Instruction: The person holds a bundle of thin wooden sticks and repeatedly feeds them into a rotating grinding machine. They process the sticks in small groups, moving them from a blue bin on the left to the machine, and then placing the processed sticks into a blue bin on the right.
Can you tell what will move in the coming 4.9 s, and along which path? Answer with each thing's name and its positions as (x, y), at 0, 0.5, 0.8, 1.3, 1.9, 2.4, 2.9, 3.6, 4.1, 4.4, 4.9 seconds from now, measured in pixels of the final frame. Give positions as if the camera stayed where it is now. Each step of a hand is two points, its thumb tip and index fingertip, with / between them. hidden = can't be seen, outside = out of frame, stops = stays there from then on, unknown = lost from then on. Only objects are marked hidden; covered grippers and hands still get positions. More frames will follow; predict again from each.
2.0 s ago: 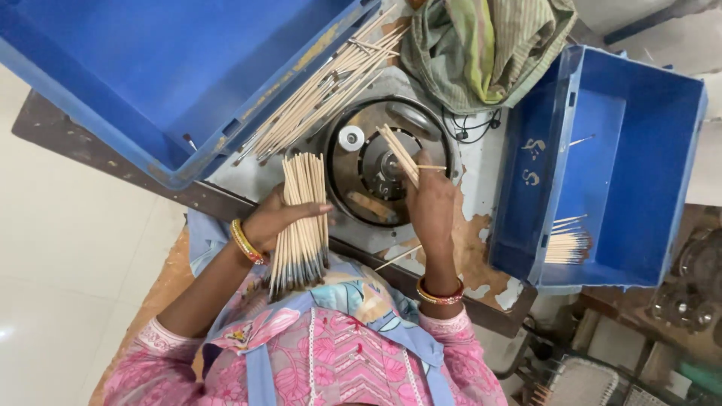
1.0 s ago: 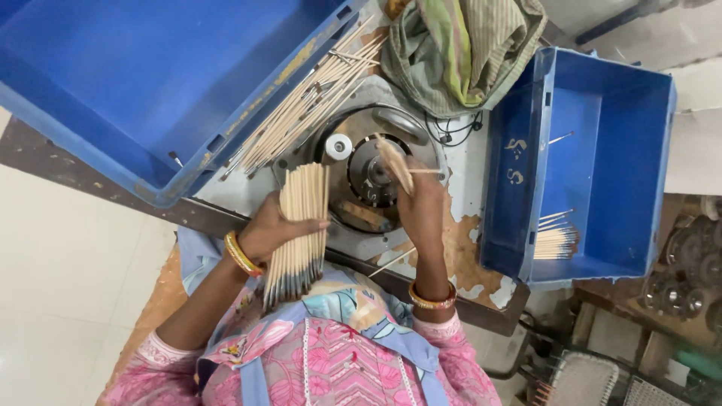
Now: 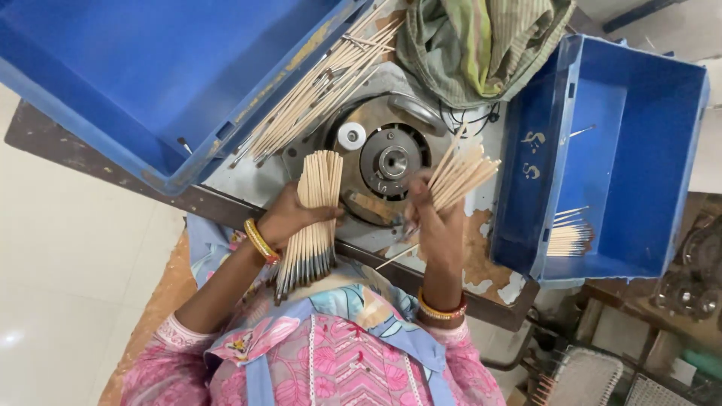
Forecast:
large bundle of dark-tipped wooden sticks: (312, 222) (313, 208) (323, 221) (301, 225) (319, 220) (297, 222) (313, 212) (329, 214) (296, 228) (331, 212) (305, 224)
small bundle of wooden sticks: (451, 186) (419, 207) (361, 208) (414, 161) (366, 218) (403, 162) (472, 202) (369, 216) (406, 165) (379, 210) (409, 165)
left hand: (338, 214)/(338, 197) (337, 201)/(327, 183) (350, 226)/(351, 195) (312, 203)/(314, 195) (345, 228)/(347, 204) (323, 215)/(317, 199) (341, 222)/(340, 194) (347, 223)/(349, 193) (315, 215)/(315, 199) (348, 220)/(353, 191) (324, 216)/(323, 203)
right hand: (412, 187)/(409, 181) (393, 216)/(389, 214) (370, 214)/(367, 196) (432, 186)/(436, 158) (374, 223)/(373, 211) (413, 176)/(418, 160) (410, 205)/(413, 189) (387, 220)/(387, 204) (409, 171)/(412, 153) (396, 213)/(396, 197) (409, 175)/(413, 160)

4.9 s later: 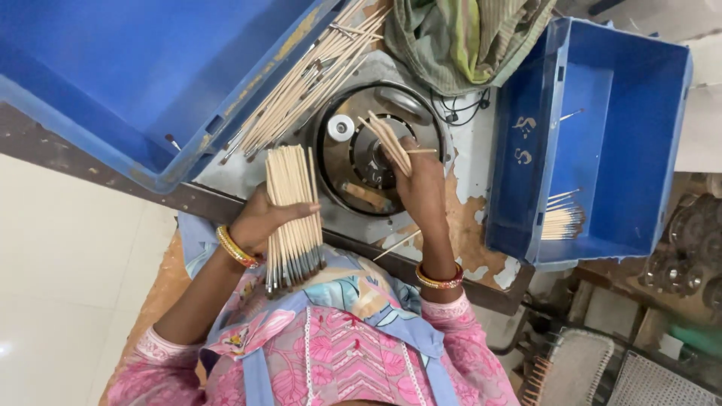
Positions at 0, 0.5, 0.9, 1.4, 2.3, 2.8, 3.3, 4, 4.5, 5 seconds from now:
large bundle of dark-tipped wooden sticks: (293, 215) (308, 211) (303, 208) (294, 213) (290, 218) (308, 202) (302, 210) (290, 208) (300, 222) (317, 199)
small bundle of wooden sticks: (395, 150) (401, 149) (405, 164) (397, 143) (393, 148) (433, 150) (399, 171) (404, 142) (395, 154) (356, 193)
left hand: (312, 206)/(311, 193) (328, 197)/(324, 183) (328, 203)/(325, 183) (313, 194)/(312, 181) (308, 204)/(306, 193) (336, 212)/(336, 189) (326, 207)/(322, 186) (308, 202)/(304, 183) (325, 199)/(322, 185) (339, 208)/(339, 181)
right hand: (395, 160)/(398, 145) (414, 168)/(420, 141) (380, 169)/(382, 152) (404, 155)/(406, 138) (398, 158)/(403, 137) (422, 167)/(426, 157) (378, 180)/(377, 163) (394, 158)/(397, 138) (412, 165)/(414, 142) (364, 194)/(370, 173)

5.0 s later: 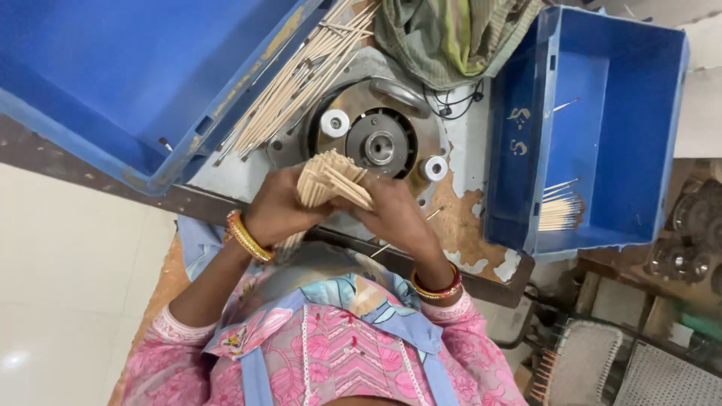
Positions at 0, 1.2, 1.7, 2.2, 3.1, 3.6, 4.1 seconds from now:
large bundle of dark-tipped wooden sticks: (311, 197) (294, 218) (314, 199) (283, 217) (289, 216) (297, 218) (315, 191)
small bundle of wooden sticks: (351, 189) (393, 154) (369, 196) (385, 143) (399, 149) (389, 155) (349, 192)
left hand: (334, 205)/(333, 178) (310, 201)/(310, 183) (335, 211)/(336, 180) (301, 204)/(300, 190) (309, 209)/(307, 192) (318, 190)/(314, 183) (337, 205)/(338, 173)
right hand: (359, 191)/(365, 170) (397, 166)/(403, 138) (365, 203)/(365, 182) (392, 154)/(394, 138) (385, 158)/(393, 138) (404, 160)/(405, 139) (359, 195)/(365, 173)

